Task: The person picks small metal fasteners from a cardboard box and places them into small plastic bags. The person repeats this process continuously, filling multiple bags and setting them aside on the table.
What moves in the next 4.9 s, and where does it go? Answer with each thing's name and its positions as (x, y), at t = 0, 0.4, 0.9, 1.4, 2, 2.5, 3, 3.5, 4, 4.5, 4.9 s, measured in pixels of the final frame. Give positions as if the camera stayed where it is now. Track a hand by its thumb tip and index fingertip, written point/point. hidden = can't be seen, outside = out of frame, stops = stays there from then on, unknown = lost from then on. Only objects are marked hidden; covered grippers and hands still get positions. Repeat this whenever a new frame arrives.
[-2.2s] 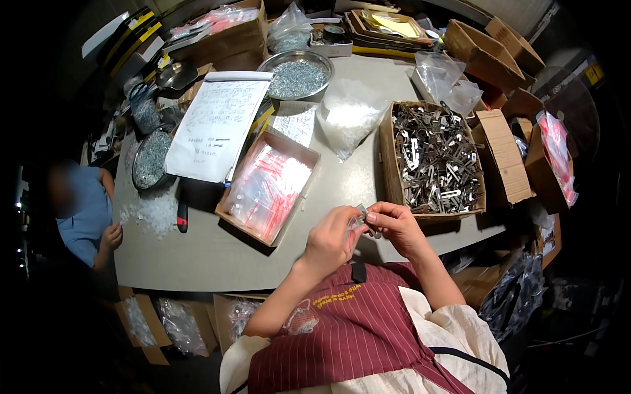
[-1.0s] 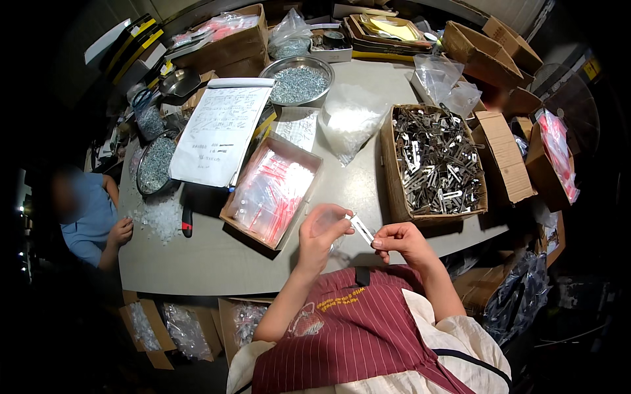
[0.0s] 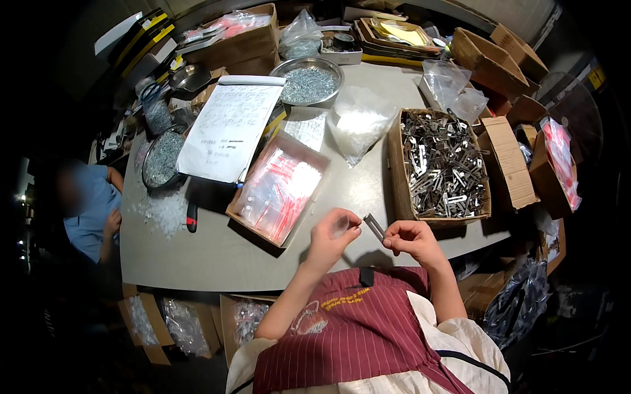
small clear zip bag: (341, 230) (350, 236) (365, 239) (341, 229) (329, 235) (311, 236) (313, 239) (263, 240) (203, 269) (224, 280) hidden
slotted metal fasteners: (375, 229) (366, 237) (367, 240) (347, 237) (331, 238) (317, 238) (319, 238) (269, 242) (209, 267) (224, 283) hidden
small clear zip bag: hidden hidden hidden hidden hidden hidden hidden hidden hidden (279, 203) (267, 234)
left hand: (359, 228)/(356, 222) (355, 231)/(353, 225) (371, 244)/(372, 234) (334, 222)/(331, 219) (320, 238)/(314, 239) (295, 239)/(295, 238) (303, 242)/(304, 239) (267, 252)/(272, 244) (208, 283)/(208, 269) (225, 294)/(225, 285) (257, 285)/(251, 272)
right hand: (385, 243)/(386, 242) (379, 248)/(383, 243) (370, 245)/(369, 237) (353, 220)/(352, 215) (332, 228)/(331, 222) (322, 222)/(320, 218) (324, 217)/(321, 215) (297, 199)/(291, 194) (289, 201)/(282, 196) (292, 196)/(289, 195) (277, 228)/(265, 210)

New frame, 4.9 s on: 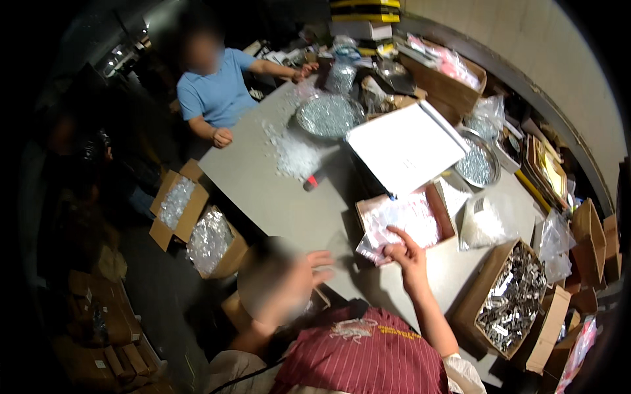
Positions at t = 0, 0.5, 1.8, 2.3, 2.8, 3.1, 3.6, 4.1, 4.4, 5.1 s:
small clear zip bag: (375, 247) (371, 275) (366, 272) (372, 273) (380, 277) (377, 283) (385, 285) (393, 283) stops
left hand: (327, 275)/(328, 261) (362, 274)/(360, 275) (367, 281)/(359, 267) (364, 278)/(369, 268) (369, 280)/(376, 272) (379, 286)/(377, 279) (392, 288)/(391, 279) (398, 286)/(396, 280) (400, 285)/(399, 280) (393, 290)/(399, 280)
right hand: (387, 250)/(388, 230) (381, 272)/(385, 250) (377, 288)/(372, 272) (382, 297)/(366, 275) (384, 305)/(373, 284) (420, 283)/(414, 271) (413, 263)/(429, 253) (417, 260)/(422, 255) (418, 263)/(420, 259) (413, 287)/(416, 281)

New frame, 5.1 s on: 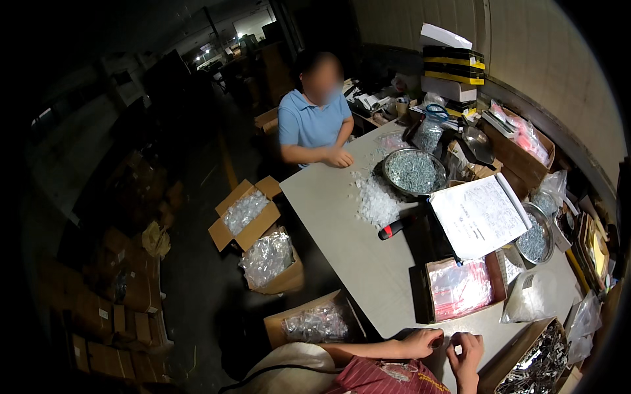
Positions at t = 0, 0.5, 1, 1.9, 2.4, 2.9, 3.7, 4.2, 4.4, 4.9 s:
small clear zip bag: (437, 343) (439, 345) (438, 342) (436, 339) (439, 340) (457, 355) (453, 358) (454, 359) (457, 362) (478, 372)
slotted metal fasteners: hidden hidden hidden hidden hidden hidden hidden hidden (523, 366) (487, 379)
left hand: (432, 347)/(440, 340) (434, 348)/(440, 341) (436, 346)/(439, 338) (439, 348)/(439, 338) (442, 350)/(446, 344) (459, 366)/(465, 359) (458, 368)/(461, 361) (459, 368)/(462, 361) (463, 371)/(467, 363) (485, 378)/(491, 370)
right hand: (451, 348)/(456, 343) (440, 358)/(441, 347) (464, 324)/(464, 313) (462, 301)/(462, 299) (495, 336)/(499, 329) (519, 365)/(524, 367) (516, 366)/(516, 367) (511, 359)/(513, 366) (520, 369)/(517, 375) (484, 389)/(480, 393)

